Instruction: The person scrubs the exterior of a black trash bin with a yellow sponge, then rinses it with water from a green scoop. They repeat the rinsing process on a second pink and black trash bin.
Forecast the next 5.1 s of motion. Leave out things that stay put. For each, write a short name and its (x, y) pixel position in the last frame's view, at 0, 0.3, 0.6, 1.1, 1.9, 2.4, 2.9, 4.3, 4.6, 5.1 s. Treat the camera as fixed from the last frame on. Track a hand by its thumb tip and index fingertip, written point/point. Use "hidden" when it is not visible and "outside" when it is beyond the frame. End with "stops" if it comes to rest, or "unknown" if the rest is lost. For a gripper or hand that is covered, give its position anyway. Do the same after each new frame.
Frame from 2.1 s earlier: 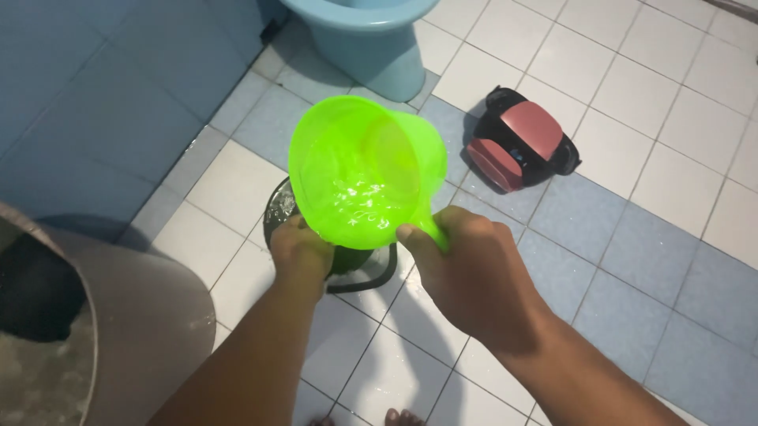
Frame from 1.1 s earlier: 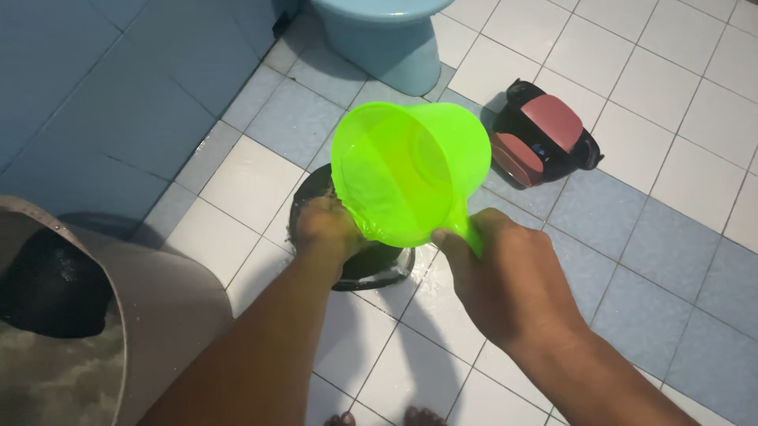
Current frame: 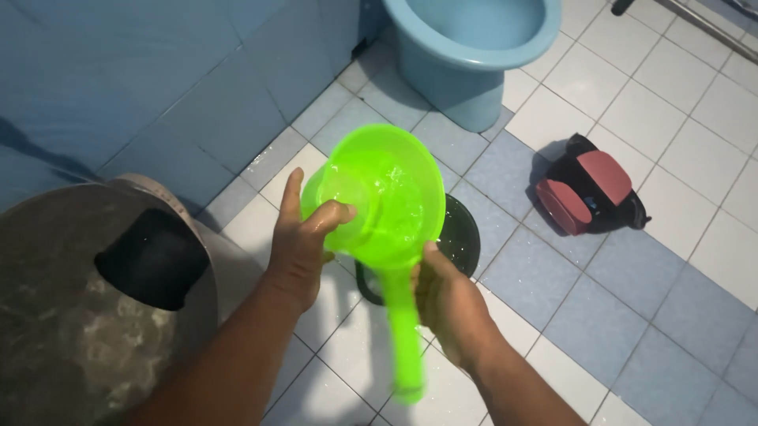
green plastic water scoop: (381, 201) (363, 217) (372, 214) (378, 203) (394, 186) (500, 195) (476, 208) (585, 217) (592, 222) (601, 240)
black trash bin with label: (436, 246) (436, 246) (436, 246) (436, 246) (436, 246) (436, 246) (436, 246) (496, 254) (498, 254) (514, 259)
left hand: (345, 215)/(303, 177) (328, 213)/(289, 165) (354, 214)/(291, 142) (384, 220)/(316, 113) (336, 182)/(363, 172) (408, 224)/(411, 218) (410, 268)/(407, 236) (462, 274)/(437, 221) (464, 273)/(424, 232) (473, 285)/(453, 255)
right hand: (433, 244)/(402, 273) (450, 217)/(416, 227) (427, 219)/(414, 219) (420, 230)/(412, 231) (468, 228)/(400, 250) (521, 288)/(513, 266) (498, 313)/(496, 279) (579, 315)/(592, 299) (565, 311)/(580, 301) (531, 273)/(535, 273)

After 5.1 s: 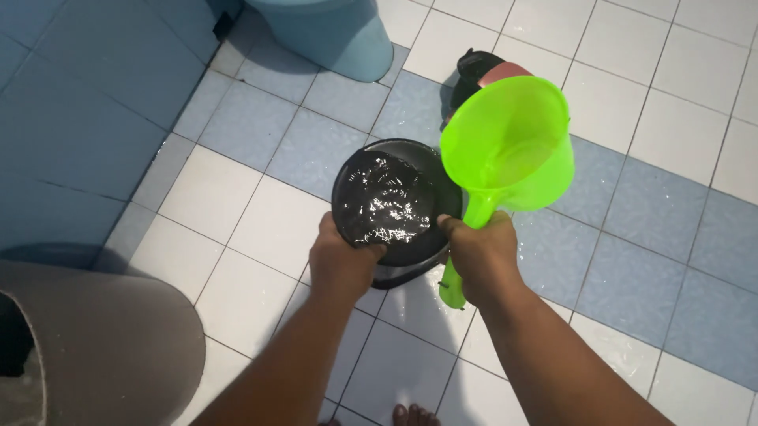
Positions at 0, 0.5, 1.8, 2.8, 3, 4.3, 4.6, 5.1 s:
green plastic water scoop: (507, 148) (587, 177) outside outside outside (625, 136) (614, 134) (614, 113)
black trash bin with label: (396, 211) (447, 225) (579, 259) (576, 280) (569, 275) (427, 146) (432, 129) (423, 129)
left hand: (384, 249)/(354, 222) (435, 272)/(385, 235) (633, 319)/(615, 270) (477, 274)/(443, 263) (476, 256)/(446, 249) (448, 221)/(446, 206) (433, 210)/(443, 200) (407, 225)/(431, 207)
right hand: (440, 214)/(449, 211) (508, 253)/(520, 247) (690, 267)/(685, 279) (683, 278)/(707, 285) (674, 278)/(699, 280) (561, 219)/(572, 230) (554, 219)/(559, 230) (553, 212)/(561, 219)

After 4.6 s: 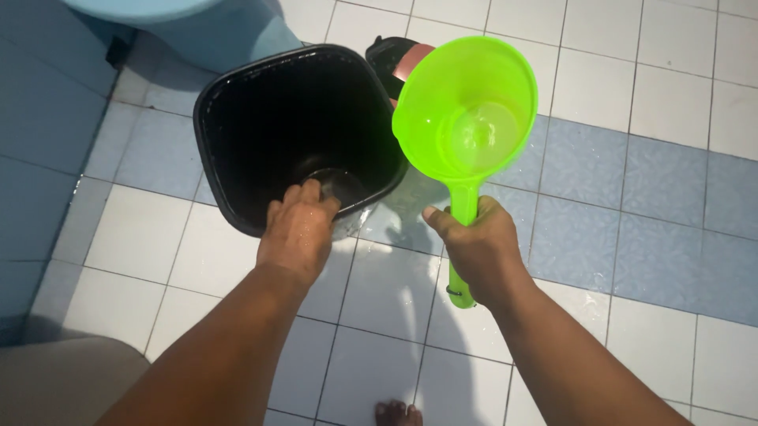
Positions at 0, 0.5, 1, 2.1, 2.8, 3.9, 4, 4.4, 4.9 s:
green plastic water scoop: (465, 114) (452, 95) (450, 80) (26, 398) outside outside outside outside outside
black trash bin with label: (301, 142) (298, 143) (308, 162) (324, 166) stops
left hand: (322, 222)/(334, 209) (302, 242)/(327, 218) (306, 268)/(318, 251) outside outside outside outside outside outside
right hand: (429, 210)/(445, 217) (419, 204)/(437, 207) (420, 199)/(447, 206) outside outside outside outside outside outside

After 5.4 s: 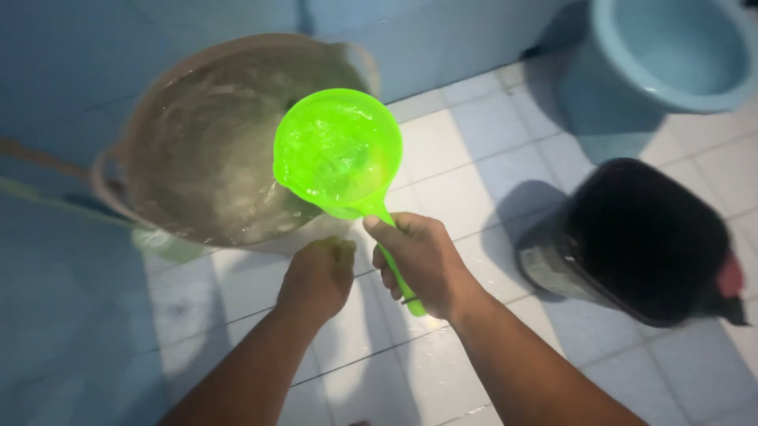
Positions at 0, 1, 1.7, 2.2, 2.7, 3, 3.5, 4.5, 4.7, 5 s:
green plastic water scoop: (339, 154) (676, 207) (751, 197) outside outside outside outside (748, 226) outside outside
left hand: (353, 245)/(346, 262) (530, 203)/(523, 209) (592, 180)/(608, 180) (697, 207)/(702, 204) (756, 261)/outside (740, 306)/(746, 304) (691, 317)/(681, 306) (598, 213)/(594, 206) (612, 190)/(611, 188) (650, 171)/(644, 169)
right hand: (371, 218)/(381, 255) (705, 284)/(696, 295) (739, 265)/(748, 286) outside outside outside outside (698, 300)/(737, 316) (712, 270)/(746, 284) (750, 234)/outside

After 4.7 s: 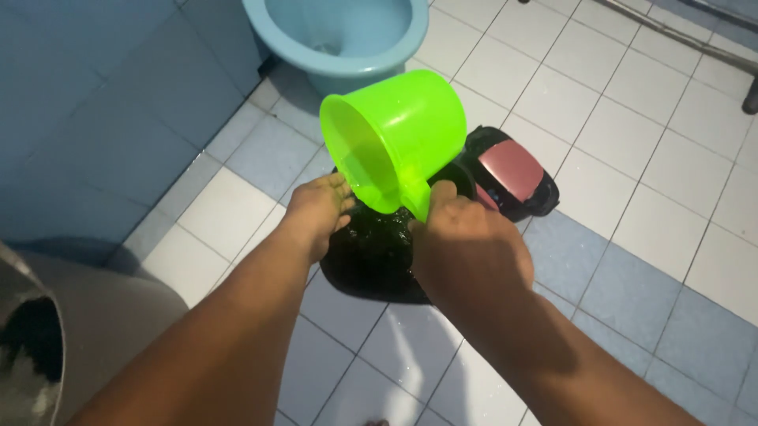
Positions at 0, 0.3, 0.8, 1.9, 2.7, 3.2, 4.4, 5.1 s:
green plastic water scoop: (393, 140) (399, 87) (474, 64) (368, 108) outside outside outside outside
left hand: (334, 187)/(345, 176) (349, 144)/(356, 137) (402, 128)/(411, 118) (305, 183)/(309, 150) outside outside outside outside
right hand: (414, 232)/(445, 224) (415, 176)/(446, 164) (490, 166)/(520, 156) (407, 212)/(442, 196) outside/(77, 394) outside outside outside

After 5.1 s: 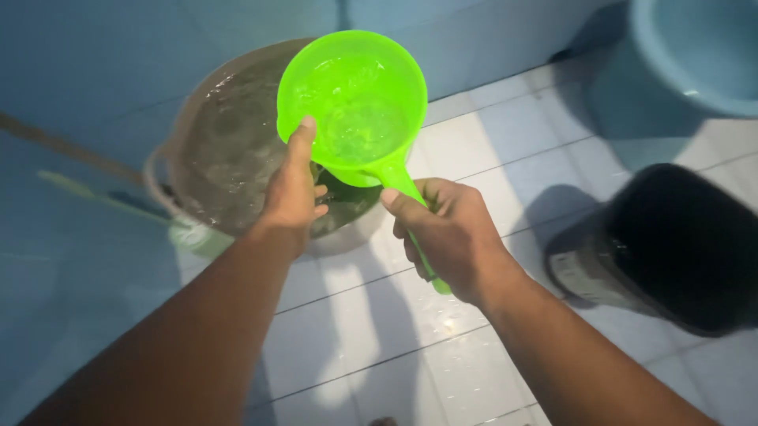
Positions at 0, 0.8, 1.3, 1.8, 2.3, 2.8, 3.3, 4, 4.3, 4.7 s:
green plastic water scoop: (353, 109) (711, 261) (735, 325) (753, 298) outside outside outside outside outside outside
left hand: (306, 127)/(305, 144) (577, 205)/(577, 220) (590, 260)/(583, 268) (614, 214)/(602, 239) (705, 195)/(660, 229) outside/(714, 286) outside/(725, 349) (674, 321)/(652, 336) (656, 343)/(624, 354) (652, 360)/(634, 348)
right hand: (391, 195)/(406, 229) (711, 353)/(705, 385) (749, 402)/(757, 425) (752, 355)/outside outside outside outside outside outside outside

